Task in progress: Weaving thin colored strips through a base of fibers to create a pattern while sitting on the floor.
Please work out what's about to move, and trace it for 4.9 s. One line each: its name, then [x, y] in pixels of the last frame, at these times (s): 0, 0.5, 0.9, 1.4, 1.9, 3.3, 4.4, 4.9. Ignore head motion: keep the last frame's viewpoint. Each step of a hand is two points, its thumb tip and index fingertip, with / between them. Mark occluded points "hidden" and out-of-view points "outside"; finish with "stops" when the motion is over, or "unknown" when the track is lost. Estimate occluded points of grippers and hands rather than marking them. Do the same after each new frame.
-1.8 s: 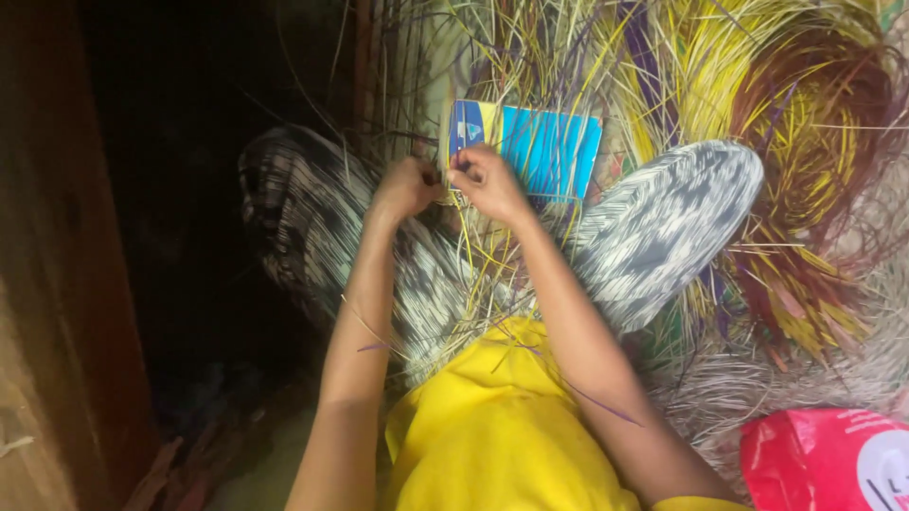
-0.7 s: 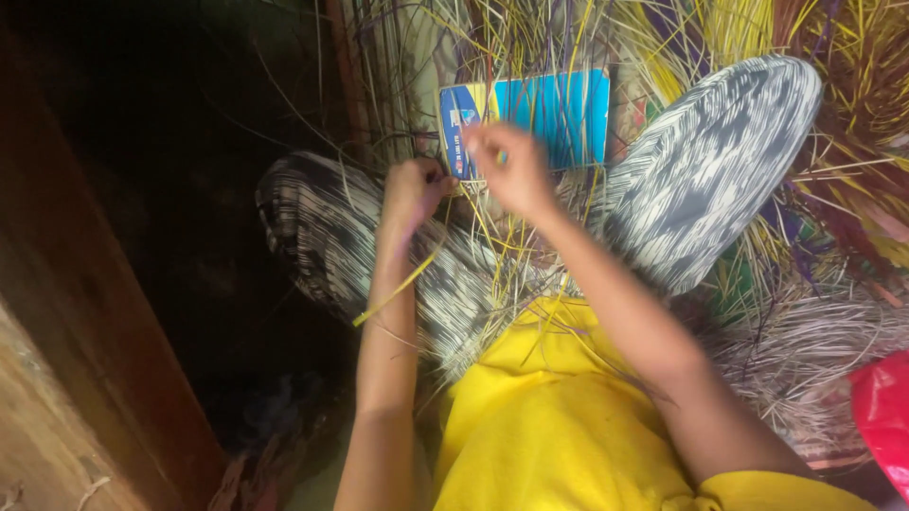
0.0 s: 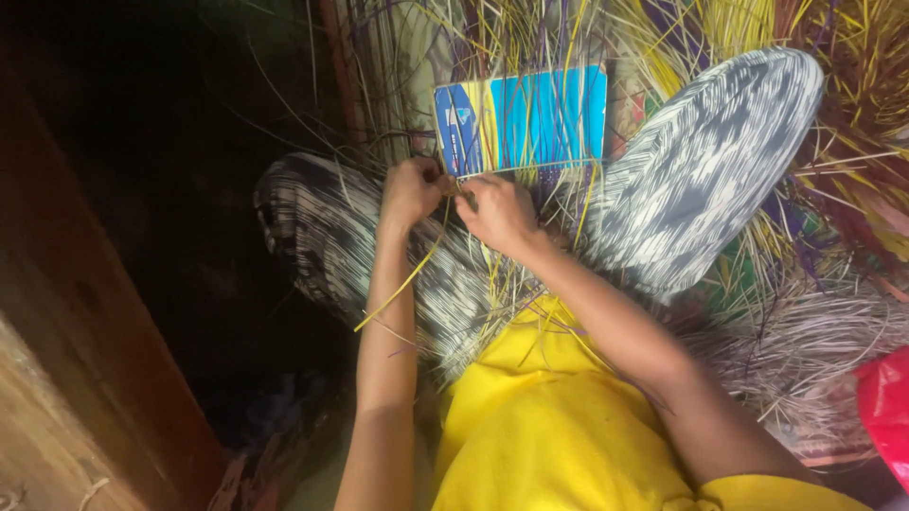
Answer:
thin yellow strip: [409, 277] [412, 296] [408, 302] [413, 301] [412, 301] [404, 303] [367, 269] [368, 286]
thin yellow strip: hidden hidden [473, 131] [465, 113] [455, 134] [480, 169] [472, 184] [458, 181]
right hand: [459, 199]/[465, 195] [447, 150]/[447, 148] [454, 140]/[453, 137] [459, 113]/[449, 85] [450, 128]/[446, 116] [478, 179]/[487, 175] [472, 203]/[469, 194] [470, 204]/[476, 203]

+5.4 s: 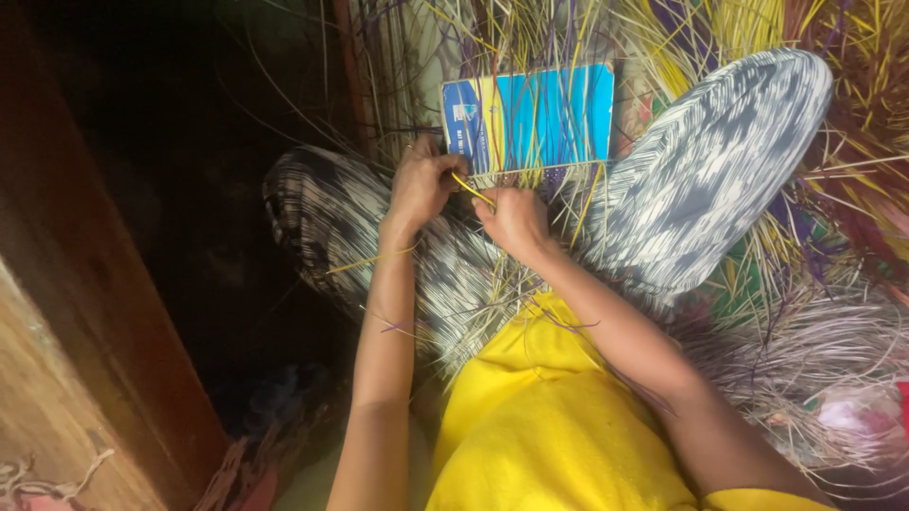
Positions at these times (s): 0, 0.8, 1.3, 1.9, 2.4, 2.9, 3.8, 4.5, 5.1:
thin yellow strip: [467, 186] [468, 180] [457, 167] [474, 159] [477, 172] [501, 209] [431, 227] [466, 204] [480, 195]
thin purple strip: hidden hidden hidden hidden hidden [462, 149] [458, 160] [459, 170] [466, 176]
left hand: [458, 179]/[462, 178] [460, 182]/[463, 177] [459, 179]/[450, 177] [464, 182]/[462, 173] [463, 183]/[459, 170] [462, 172]/[461, 173] [470, 179]/[468, 174] [470, 175]/[449, 158] [472, 178]/[451, 162]
right hand: [477, 203]/[482, 207] [467, 207]/[475, 203] [475, 203]/[473, 198] [476, 170]/[480, 154] [513, 189]/[478, 187] [466, 164]/[467, 152] [471, 203]/[470, 191] [482, 196]/[484, 192] [482, 202]/[487, 203]

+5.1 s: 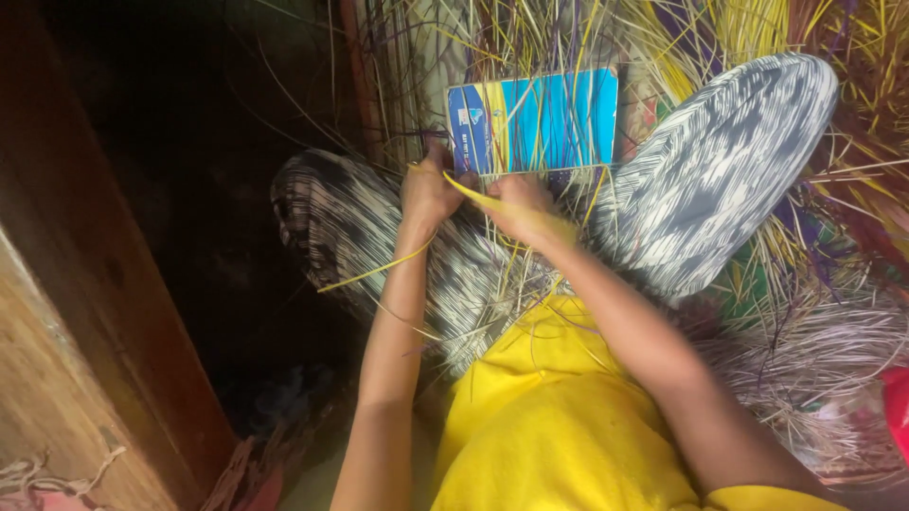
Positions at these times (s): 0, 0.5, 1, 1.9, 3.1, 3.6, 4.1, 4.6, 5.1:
thin yellow strip: [379, 268] [382, 272] [369, 262] [373, 266] [382, 274] [383, 272] [382, 269] [386, 272] [393, 282]
thin yellow strip: [480, 197] [451, 101] [481, 176] [480, 116] [478, 146] [493, 183] [490, 178] [438, 172] [474, 209]
thin purple strip: [466, 179] [455, 174] [448, 167] [462, 182] [457, 184] [453, 169] stops
bunch of pale straw strips: hidden hidden hidden [490, 205] [562, 135] [485, 102] [498, 129] [473, 204] [469, 163]
left hand: [472, 181]/[451, 165] [471, 185]/[440, 150] [466, 185]/[447, 164] [474, 176]/[453, 167] [475, 183]/[451, 161] [469, 178]/[434, 141] [480, 173]/[451, 154] [482, 177]/[448, 149] [483, 179]/[447, 146]
right hand: [482, 204]/[487, 205] [462, 146]/[464, 142] [474, 137]/[473, 122] [484, 215]/[481, 214] [492, 156]/[497, 166] [486, 132]/[485, 122] [481, 151]/[491, 166] [476, 246]/[471, 241] [483, 205]/[498, 208]

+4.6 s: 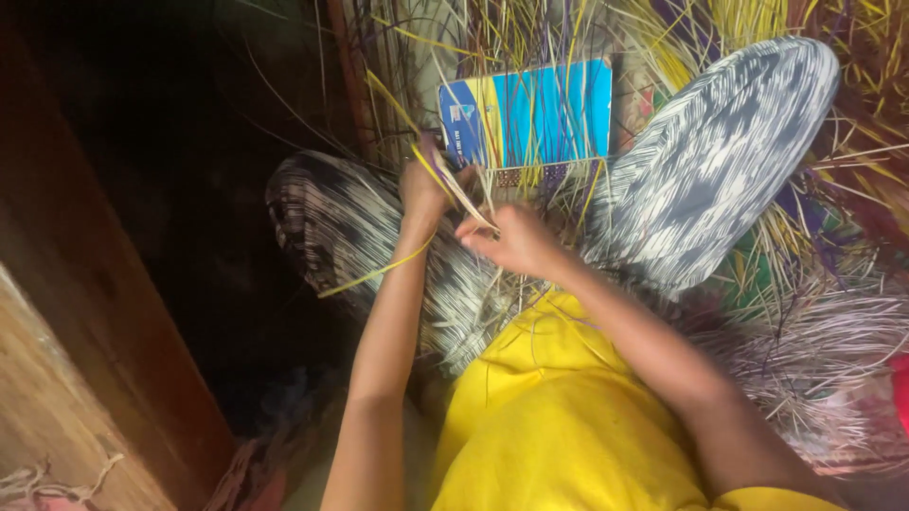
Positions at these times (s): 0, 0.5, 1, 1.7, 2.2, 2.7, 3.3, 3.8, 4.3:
thin yellow strip: [430, 169] [467, 205] [485, 172] [488, 150] [481, 155] [471, 163] [476, 168] [441, 188] [433, 183]
thin purple strip: [439, 173] [441, 171] [443, 169] [465, 224] [464, 225] [454, 187] [448, 175] hidden hidden
bunch of pale straw strips: [466, 200] [461, 158] [460, 139] [458, 111] [498, 132] [486, 112] [481, 156] [458, 200] [465, 212]
left hand: [475, 172]/[440, 145] [475, 175]/[438, 142] [474, 177]/[435, 136] [478, 169]/[439, 143] [479, 169]/[439, 143] [473, 171]/[439, 139] [477, 173]/[442, 137] [469, 177]/[457, 170] [501, 166]/[457, 161]
right hand: [470, 243]/[465, 238] [477, 201]/[492, 204] [487, 187]/[491, 194] [476, 123]/[489, 135] [510, 162]/[523, 176] [469, 130]/[474, 129] [486, 196]/[487, 195] [486, 235]/[483, 238] [463, 246]/[467, 239]

